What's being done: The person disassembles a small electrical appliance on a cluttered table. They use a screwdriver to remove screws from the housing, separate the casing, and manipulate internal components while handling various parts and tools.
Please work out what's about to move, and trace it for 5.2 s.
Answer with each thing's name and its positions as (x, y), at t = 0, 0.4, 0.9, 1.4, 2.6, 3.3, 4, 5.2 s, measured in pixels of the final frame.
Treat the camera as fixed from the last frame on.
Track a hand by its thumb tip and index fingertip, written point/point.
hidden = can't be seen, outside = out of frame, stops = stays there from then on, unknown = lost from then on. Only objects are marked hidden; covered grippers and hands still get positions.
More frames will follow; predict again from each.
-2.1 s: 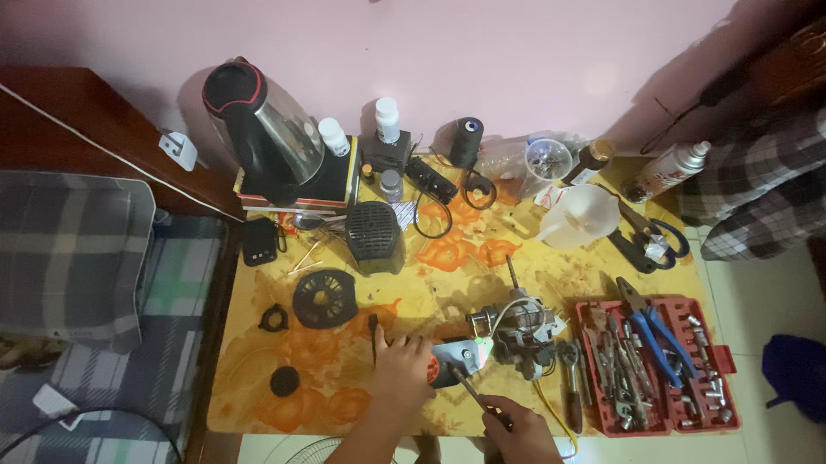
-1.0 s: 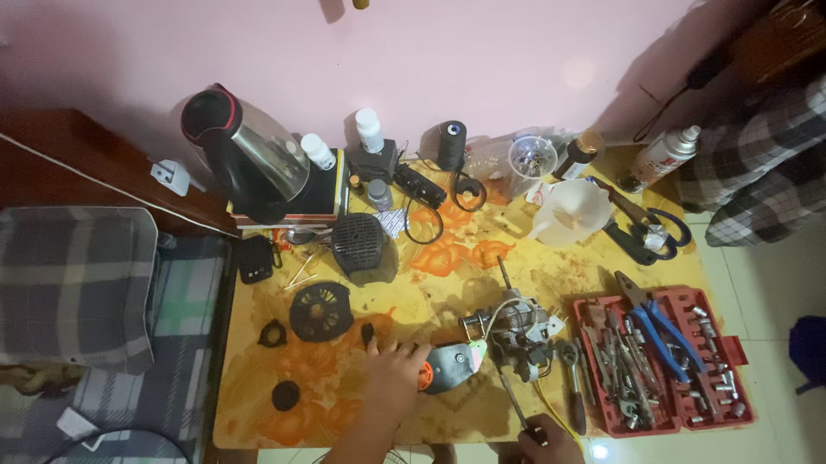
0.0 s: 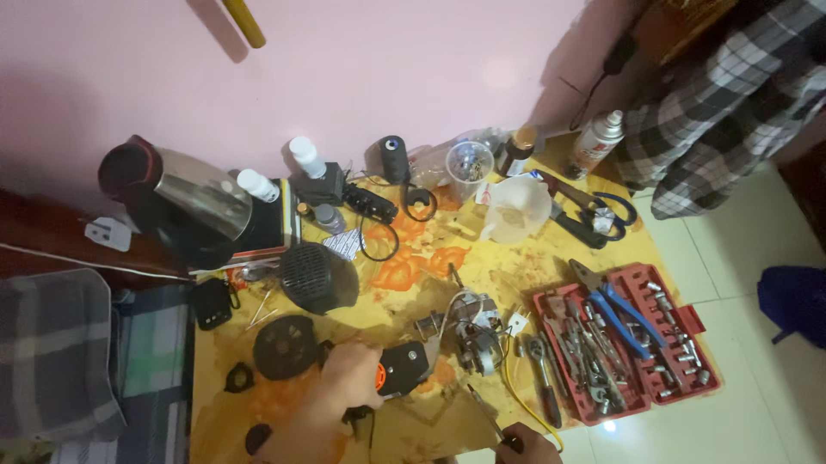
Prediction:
fan motor with black mounting base: (416, 362) (417, 354) (433, 352) (438, 342) (443, 345) (453, 348) (431, 367) (413, 374)
black-handled socket screwdriver: (494, 421) (491, 422) (478, 421) (471, 416) (466, 419) (467, 425) (493, 418) (439, 401)
left hand: (374, 405)/(372, 367) (378, 399)/(378, 363) (407, 402)/(406, 360) (417, 387)/(416, 324) (422, 398)/(428, 332) (433, 402)/(437, 331) (399, 419)/(408, 337) (370, 418)/(333, 374)
right hand: (500, 448)/(508, 437) (498, 448)/(503, 437) (491, 443)/(493, 435) (482, 439)/(482, 423) (478, 439)/(477, 419) (477, 439)/(472, 423) (504, 444)/(506, 423) (450, 420)/(453, 404)

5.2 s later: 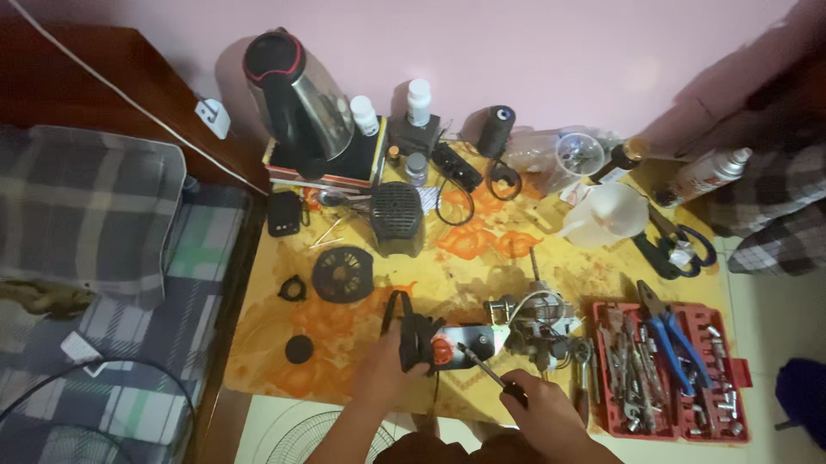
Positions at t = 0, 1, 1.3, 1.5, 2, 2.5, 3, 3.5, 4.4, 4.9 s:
fan motor with black mounting base: (472, 343) (489, 344) (491, 346) (491, 346) (486, 339) (479, 345) (484, 339) (477, 337) (486, 354) (481, 372)
black-handled socket screwdriver: (494, 375) (531, 402) (555, 410) (554, 409) (567, 412) (588, 392) (603, 386) (598, 323) (534, 250) (548, 258)
left hand: (421, 370)/(393, 319) (459, 384)/(458, 323) (461, 356)/(457, 322) (456, 341)/(456, 320) (450, 345)/(452, 314) (452, 364)/(445, 320) (449, 367)/(449, 336) (449, 364)/(442, 348) (433, 324)/(401, 296) (407, 355)/(389, 345)
right hand: (504, 396)/(506, 382) (536, 431)/(545, 420) (557, 440)/(567, 428) (562, 439)/(572, 425) (586, 433)/(586, 417) (594, 412)/(602, 401) (581, 404)/(596, 406) (583, 341)/(590, 339) (527, 269)/(534, 269) (544, 279)/(553, 288)

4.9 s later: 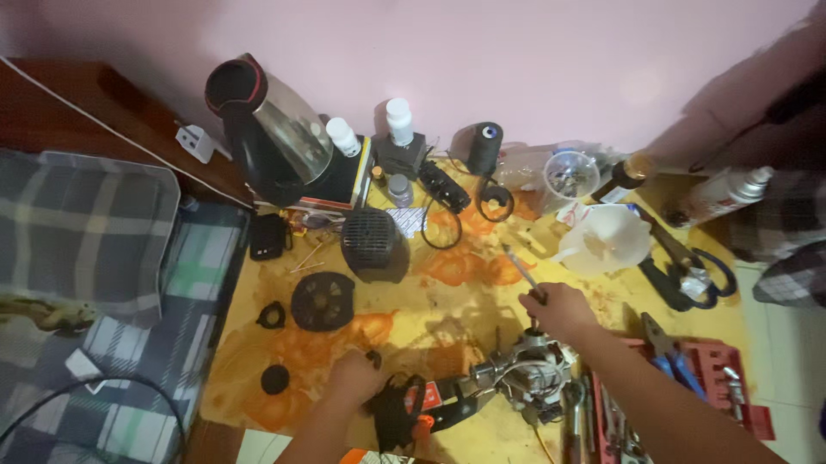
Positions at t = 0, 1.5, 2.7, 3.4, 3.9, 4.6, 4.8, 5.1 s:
fan motor with black mounting base: (458, 393) (452, 358) (472, 382) (441, 362) (445, 362) (448, 368) (449, 370) (452, 377)
black-handled socket screwdriver: (527, 277) (575, 315) (616, 431) (556, 438) (573, 402) (565, 382) (565, 385) (571, 401)
left hand: (383, 372)/(366, 361) (400, 365)/(383, 348) (446, 422)/(442, 369) (409, 376)/(415, 341) (437, 395)/(432, 334) (437, 397)/(432, 337) (438, 403)/(435, 339) (441, 408)/(436, 365)
right hand: (521, 300)/(532, 309) (563, 342)/(564, 326) (599, 461)/(606, 460) (541, 461)/(545, 450) (550, 406)/(546, 416) (532, 356)/(542, 384) (536, 365)/(539, 382) (551, 383)/(558, 404)

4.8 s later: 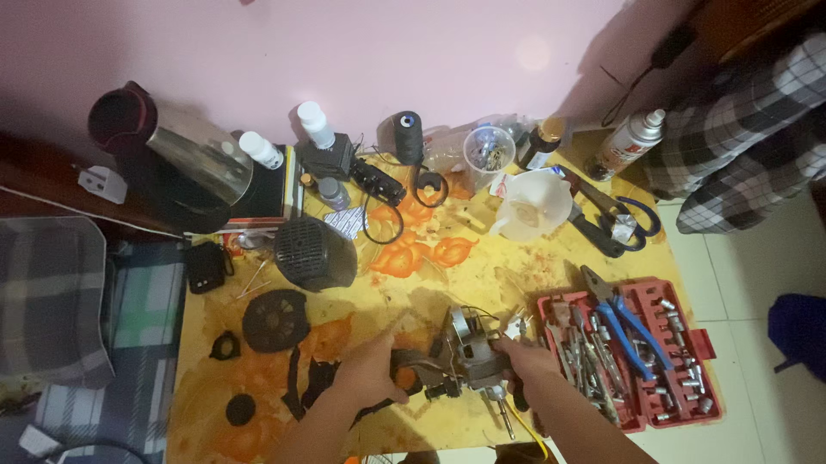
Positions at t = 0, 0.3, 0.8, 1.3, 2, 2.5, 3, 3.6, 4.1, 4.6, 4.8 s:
fan motor with black mounting base: (413, 367) (415, 375) (407, 366) (407, 365) (397, 368) (374, 331) (415, 306) (436, 334) (458, 327) (491, 348) (491, 364)
black-handled socket screwdriver: (527, 354) (534, 368) (529, 344) (527, 340) (508, 364) (526, 358) (482, 266) (474, 272) (530, 290) (574, 281) (556, 295)
left hand: (405, 403)/(393, 341) (407, 409)/(395, 367) (383, 386)/(382, 363) (382, 388)/(376, 366) (410, 367)/(411, 350) (434, 341)/(433, 319) (470, 365)/(483, 324) (511, 433)/(503, 318) (469, 384)/(464, 259) (494, 392)/(513, 280) (490, 411)/(518, 299)
right hand: (497, 342)/(503, 358) (512, 356)/(522, 374) (510, 343)/(509, 350) (509, 337)/(512, 346) (493, 350)/(491, 362) (507, 352)/(502, 349) (457, 270)/(463, 292) (449, 287)/(453, 300) (514, 291)/(497, 294) (567, 302)/(549, 280) (564, 330)/(561, 308)

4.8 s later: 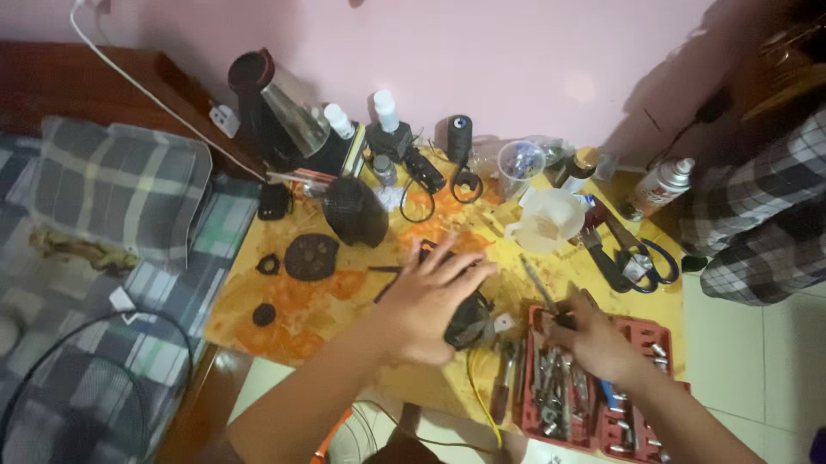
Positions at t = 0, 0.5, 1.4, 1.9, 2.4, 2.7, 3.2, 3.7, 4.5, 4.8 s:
black-handled socket screwdriver: (549, 298) (532, 351) (509, 315) (506, 318) (512, 319) (505, 310) (495, 306) (486, 301) (482, 314) (516, 317)
left hand: (443, 349)/(491, 267) (470, 327)/(485, 282) (487, 292)/(516, 265) (478, 277)/(503, 248) (480, 274)/(505, 246) (480, 274)/(505, 245) (480, 273)/(505, 245) (481, 268)/(503, 237) (465, 301)/(499, 233) (467, 300)/(498, 230)
right hand: (545, 328)/(551, 312) (545, 364)/(545, 352) (504, 328)/(512, 315) (516, 335)/(516, 323) (514, 334)/(518, 321) (499, 317)/(508, 307) (496, 313)/(498, 303) (485, 300)/(497, 285) (478, 322)/(482, 303) (531, 324)/(536, 312)

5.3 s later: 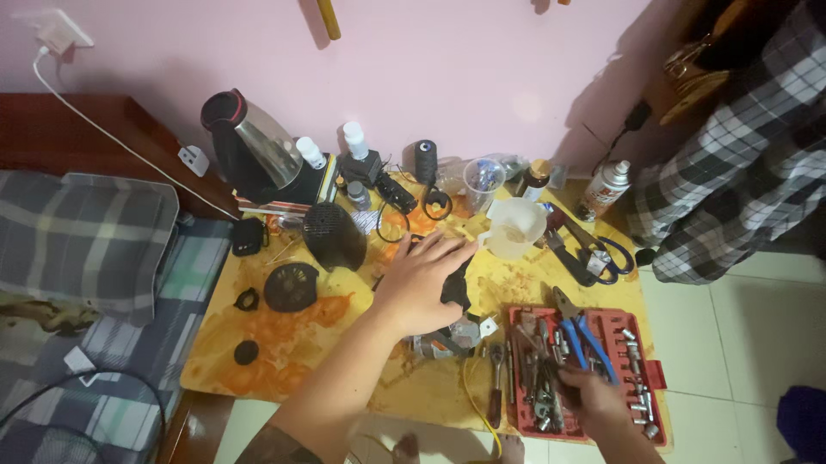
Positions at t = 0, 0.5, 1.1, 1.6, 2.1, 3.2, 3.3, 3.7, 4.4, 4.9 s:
black-handled socket screwdriver: (552, 367) (540, 400) (537, 415) (532, 412) (553, 374) (556, 363) (556, 369) stops
ratchet wrench: (496, 385) (496, 385) (496, 385) (496, 385) (496, 385) (496, 385) (496, 385) (488, 391) (530, 309) (505, 258)
left hand: (452, 308)/(474, 243) (454, 307)/(475, 241) (450, 300)/(472, 238) (453, 302)/(473, 239) (450, 309)/(470, 242) (460, 311)/(478, 245) (462, 313)/(479, 245) (471, 315)/(484, 246) (508, 279)/(503, 252) (522, 290)/(510, 264)
right hand: (564, 370)/(555, 366) (530, 418)/(518, 404) (519, 369)/(508, 365) (508, 357)/(498, 370) (535, 351)/(539, 346) (501, 346)/(509, 355) (502, 347)/(507, 349) (496, 363)/(495, 341) (543, 280)/(530, 287) (532, 218)/(510, 223)

